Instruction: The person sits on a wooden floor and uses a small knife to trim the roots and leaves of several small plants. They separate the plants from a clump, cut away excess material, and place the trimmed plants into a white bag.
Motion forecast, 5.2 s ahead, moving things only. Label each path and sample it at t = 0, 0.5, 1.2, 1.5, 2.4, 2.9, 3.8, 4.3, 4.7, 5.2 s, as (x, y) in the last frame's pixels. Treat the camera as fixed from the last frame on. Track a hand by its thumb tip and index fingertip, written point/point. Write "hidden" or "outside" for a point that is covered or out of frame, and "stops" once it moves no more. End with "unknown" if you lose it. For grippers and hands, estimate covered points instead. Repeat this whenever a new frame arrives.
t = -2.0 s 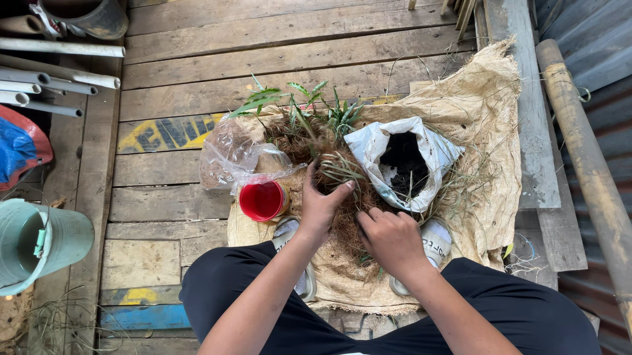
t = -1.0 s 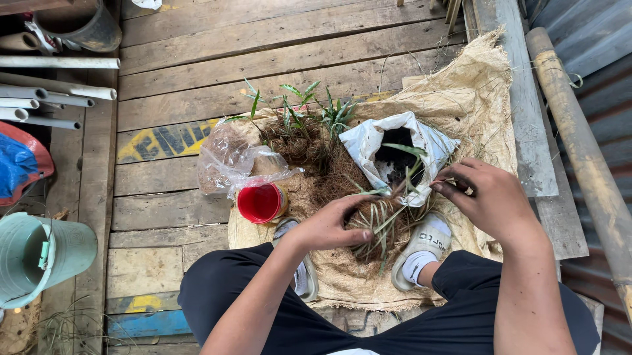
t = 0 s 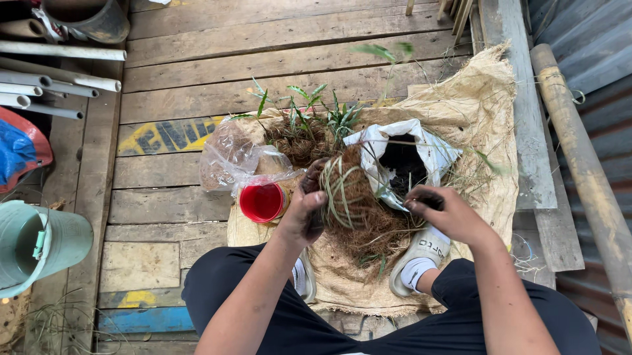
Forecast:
seedling with fiber-wrapped root ball: (345, 187) (350, 189) (379, 216) (383, 225) (365, 189) (370, 192) (346, 171) (375, 187) (384, 205) (387, 217)
left hand: (323, 197)/(335, 163) (332, 197)/(337, 163) (368, 228)/(374, 189) (376, 238)/(384, 205) (362, 200)/(352, 175) (372, 211)/(353, 177) (363, 188)/(332, 157) (380, 214)/(361, 167) (386, 236)/(379, 182) (382, 244)/(388, 197)
right hand: (409, 207)/(407, 202) (382, 209)/(380, 195) (433, 185)/(446, 161) (442, 175)/(447, 155) (392, 214)/(392, 186) (399, 208)/(393, 183) (357, 224)/(361, 222) (393, 230)/(390, 216) (416, 214)/(420, 204) (421, 199)/(427, 191)

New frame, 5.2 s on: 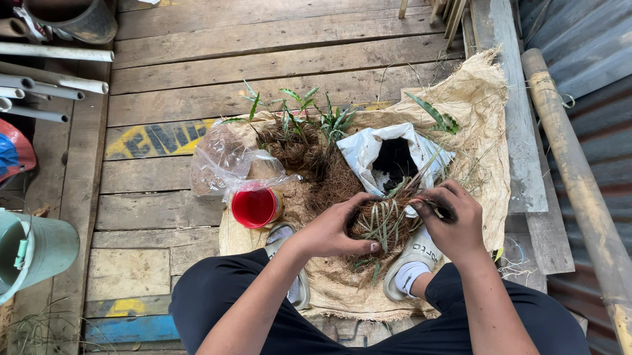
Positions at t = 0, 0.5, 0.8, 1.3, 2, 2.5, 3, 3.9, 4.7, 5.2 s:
seedling with fiber-wrapped root ball: (381, 222) (376, 224) (370, 205) (340, 177) (362, 203) (367, 216) (346, 215) (323, 170) (363, 199) (354, 187)
left hand: (377, 250)/(382, 202) (369, 249)/(378, 204) (363, 231)/(361, 184) (349, 195)/(329, 161) (357, 225)/(350, 179) (359, 234)/(367, 196) (317, 211)/(339, 182) (300, 178)/(320, 165) (346, 215)/(343, 182) (337, 198)/(339, 173)
right hand: (415, 203)/(421, 195) (413, 197)/(422, 193) (392, 209)/(392, 195) (371, 223)/(369, 211) (406, 216)/(407, 208) (424, 199)/(425, 189) (422, 195)/(420, 192) (352, 234)/(350, 223) (387, 193)/(388, 168) (367, 211)/(360, 195)

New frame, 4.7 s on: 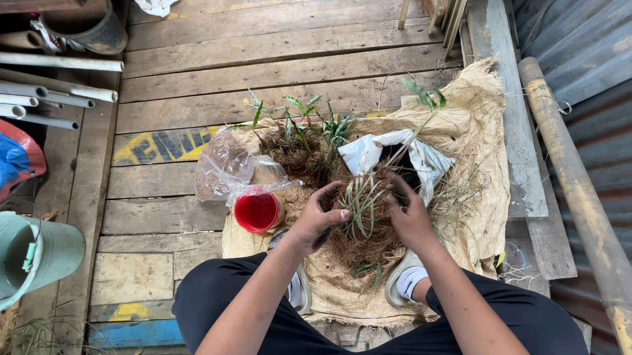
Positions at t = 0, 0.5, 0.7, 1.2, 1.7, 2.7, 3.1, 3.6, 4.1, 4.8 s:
seedling with fiber-wrapped root ball: (363, 200) (354, 189) (339, 174) (346, 183) (360, 198) (364, 200) (366, 195) (363, 200) (360, 198) (360, 204)
left hand: (346, 215)/(343, 183) (338, 198)/(340, 174) (326, 183)/(324, 165) (351, 197)/(336, 169) (363, 213)/(351, 180) (361, 222)/(354, 186) (363, 220)/(361, 194) (350, 207)/(331, 179) (360, 211)/(346, 182) (365, 217)/(352, 193)
right hand: (386, 194)/(388, 170) (367, 212)/(360, 197) (368, 211)/(364, 208) (388, 207)/(385, 207) (386, 198)/(378, 197) (380, 202)/(386, 198) (380, 201)/(384, 197) (393, 207)/(398, 201) (384, 210)/(390, 205) (387, 222)/(387, 209)

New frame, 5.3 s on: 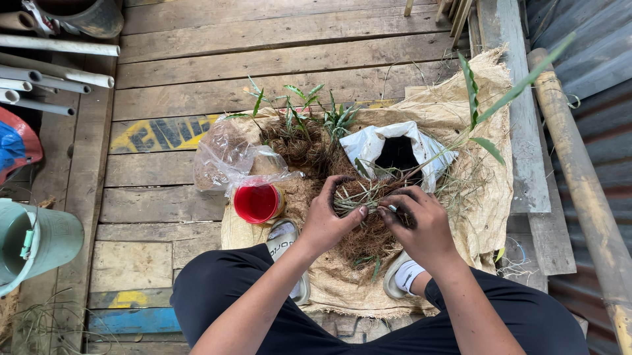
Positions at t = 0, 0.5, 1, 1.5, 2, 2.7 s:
left hand: (367, 209)/(352, 184) (367, 215)/(354, 189) (363, 209)/(350, 182) (364, 211)/(351, 184) (354, 210)/(343, 185) (360, 221)/(351, 190)
right hand: (385, 214)/(386, 202) (386, 209)/(390, 200) (387, 207)/(386, 197) (387, 210)/(385, 197) (380, 218)/(376, 204) (380, 230)/(385, 215)

